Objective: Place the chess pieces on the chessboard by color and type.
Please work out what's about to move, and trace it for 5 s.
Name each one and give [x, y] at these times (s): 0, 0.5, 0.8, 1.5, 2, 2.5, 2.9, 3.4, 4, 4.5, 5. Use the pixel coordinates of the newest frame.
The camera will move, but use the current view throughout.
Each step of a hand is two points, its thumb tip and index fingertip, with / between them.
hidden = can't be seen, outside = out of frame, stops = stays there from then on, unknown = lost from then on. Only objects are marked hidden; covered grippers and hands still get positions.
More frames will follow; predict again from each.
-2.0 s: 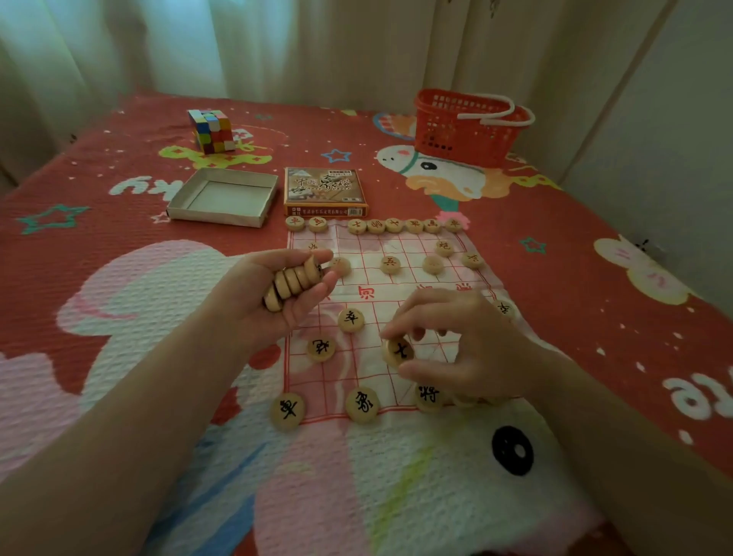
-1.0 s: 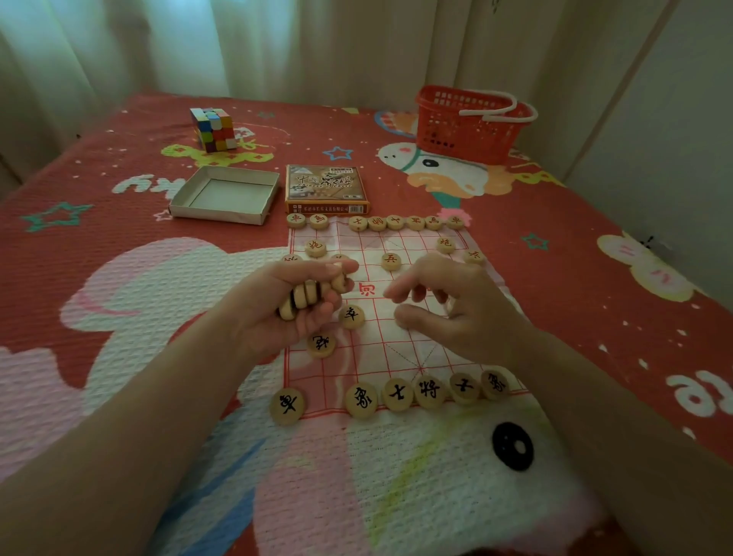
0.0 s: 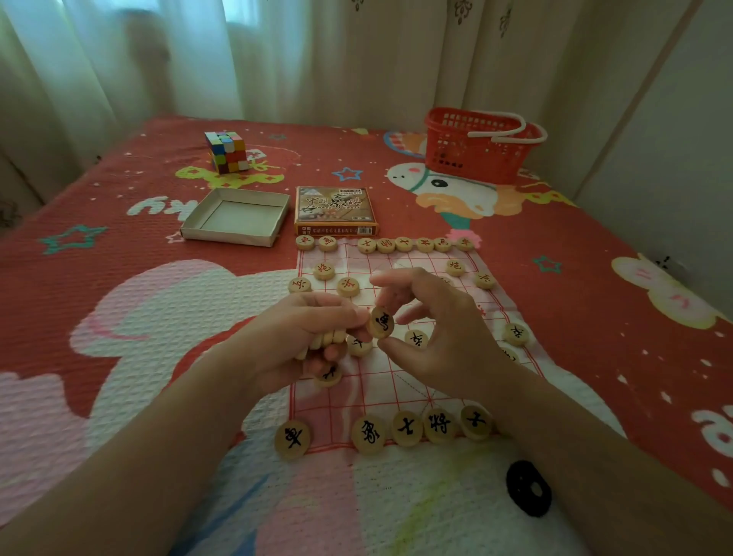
stack of wooden chess pieces: [324, 339] [322, 337] [303, 315] [297, 305] [327, 334] [331, 334] [335, 335] [292, 305] [257, 296] [262, 297] [282, 321]
black horse chess piece (馬): [380, 322] [374, 320] [366, 338] [334, 437] stops
black soldier chess piece (卒): hidden hidden hidden hidden [359, 314] [371, 313] [366, 316] [428, 268] [316, 332] [300, 343] hidden
red elephant chess piece (相): hidden hidden hidden hidden hidden hidden hidden hidden hidden [278, 271] [326, 285]
left hand: [371, 319]/[373, 332] [369, 320]/[368, 334] [349, 296]/[349, 306] [323, 277]/[343, 276] [367, 298]/[379, 313] [367, 287]/[374, 312] [365, 285]/[373, 319] [312, 253]/[322, 284] [277, 277]/[287, 257] [289, 269]/[289, 258] [328, 277]/[328, 283]
right hand: [373, 329]/[369, 274] [364, 339]/[360, 281] [353, 349]/[354, 312] [322, 423]/[339, 407] [364, 314]/[371, 305] [366, 317]/[376, 298] [364, 331]/[359, 284] [413, 283]/[425, 254] [301, 337]/[309, 324] [303, 329]/[289, 335] [321, 291]/[321, 273]

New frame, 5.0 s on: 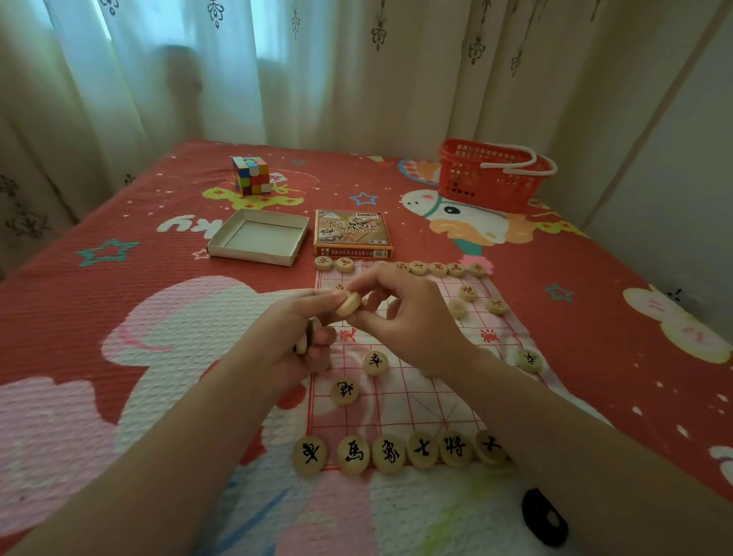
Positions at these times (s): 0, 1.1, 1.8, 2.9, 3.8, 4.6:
stack of wooden chess pieces: [305, 338] [348, 346] [349, 354] [295, 275] [305, 282] hidden
red elephant chess piece (相): [348, 305] [388, 320] [439, 327] [370, 250] hidden hidden
black horse chess piece (馬): hidden hidden [364, 352] [299, 263] [312, 270] [348, 263]
black chariot chess piece (車): hidden hidden [336, 362] [289, 287] [293, 291] [311, 304]
left hand: [350, 297]/[350, 303] [388, 302]/[392, 336] [380, 338]/[385, 331] [305, 278]/[309, 246] [310, 257]/[333, 248] [345, 265]/[359, 264]
right hand: [343, 310]/[345, 294] [369, 334]/[375, 298] [437, 334]/[428, 313] [363, 256]/[365, 230] [346, 243]/[339, 235] [353, 252]/[342, 252]

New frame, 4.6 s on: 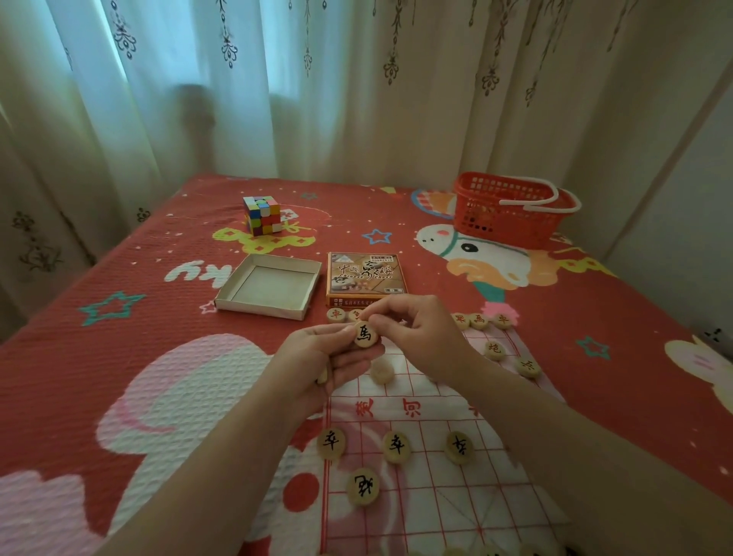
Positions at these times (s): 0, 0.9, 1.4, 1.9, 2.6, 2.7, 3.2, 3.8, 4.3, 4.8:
black horse chess piece (馬): [364, 334] [431, 368] [591, 496] outside outside stops
black chariot chess piece (車): [323, 375] [372, 387] [405, 395] [452, 409] [503, 454] [504, 453] [563, 456] outside outside outside
left hand: [360, 331]/[375, 329] [373, 309]/[382, 346] [405, 402]/[420, 376] [459, 412]/[486, 406] [486, 460]/[511, 463] [491, 459]/[514, 464] [480, 419]/[476, 430] [464, 393]/[460, 408] [460, 393]/[452, 405] [435, 372]/[433, 384]
right hand: [369, 316]/[357, 317] [425, 375]/[420, 348] [590, 507]/[569, 456] outside/[591, 532] [490, 464]/[483, 417] [491, 462]/[485, 413] [550, 465]/[544, 414] outside/[630, 553] outside/[643, 547] outside/[658, 518]

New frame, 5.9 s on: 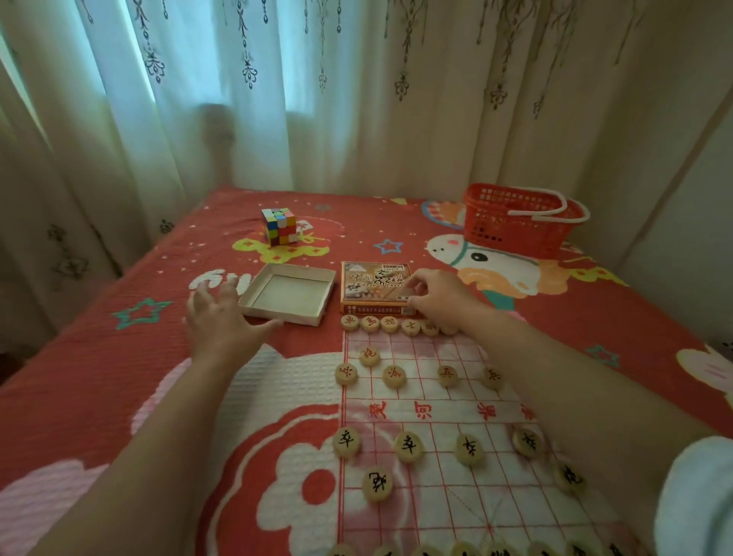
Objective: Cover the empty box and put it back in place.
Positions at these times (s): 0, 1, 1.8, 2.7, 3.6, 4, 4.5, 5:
printed orange chess box lid: [377, 287] [377, 283] [306, 258] [292, 277] [299, 283] [298, 285] [319, 275] [392, 271]
white cardboard box base: [287, 293] [287, 293] [287, 293] [287, 293] [297, 311] [298, 312] hidden hidden
left hand: [280, 318]/[232, 277] [360, 300]/[349, 287] [280, 283]/[275, 254] [268, 299]/[265, 276] [282, 309]/[274, 281] [283, 304]/[273, 285] [301, 290]/[289, 282] [365, 279]/[369, 279]
right hand: [410, 297]/[402, 287] [402, 303]/[399, 282] [332, 282]/[334, 255] [324, 295]/[322, 282] [337, 303]/[336, 295] [326, 300]/[329, 300] [357, 284]/[345, 283] [430, 283]/[418, 277]

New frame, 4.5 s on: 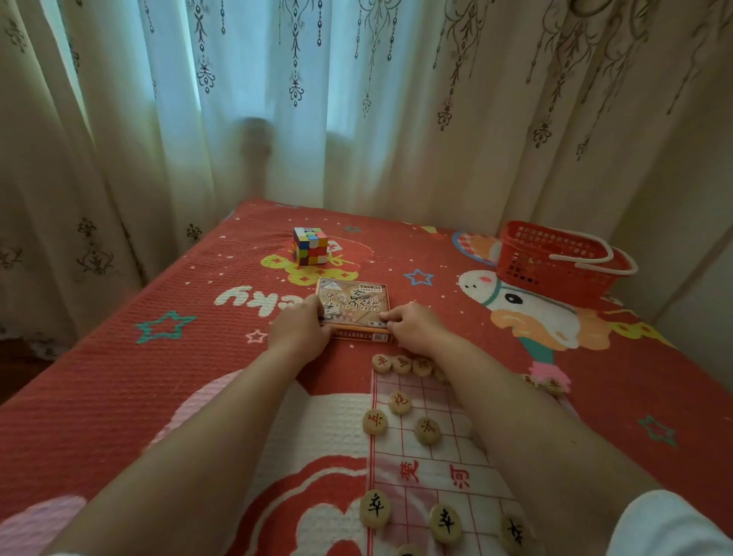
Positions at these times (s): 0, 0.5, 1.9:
printed orange chess box lid: [354, 307] [430, 310] [450, 331]
left hand: [333, 320]/[321, 310] [400, 315]/[403, 315] [358, 391]/[354, 391]
right hand: [391, 320]/[378, 316] [468, 327]/[454, 318] [607, 423]/[597, 415]

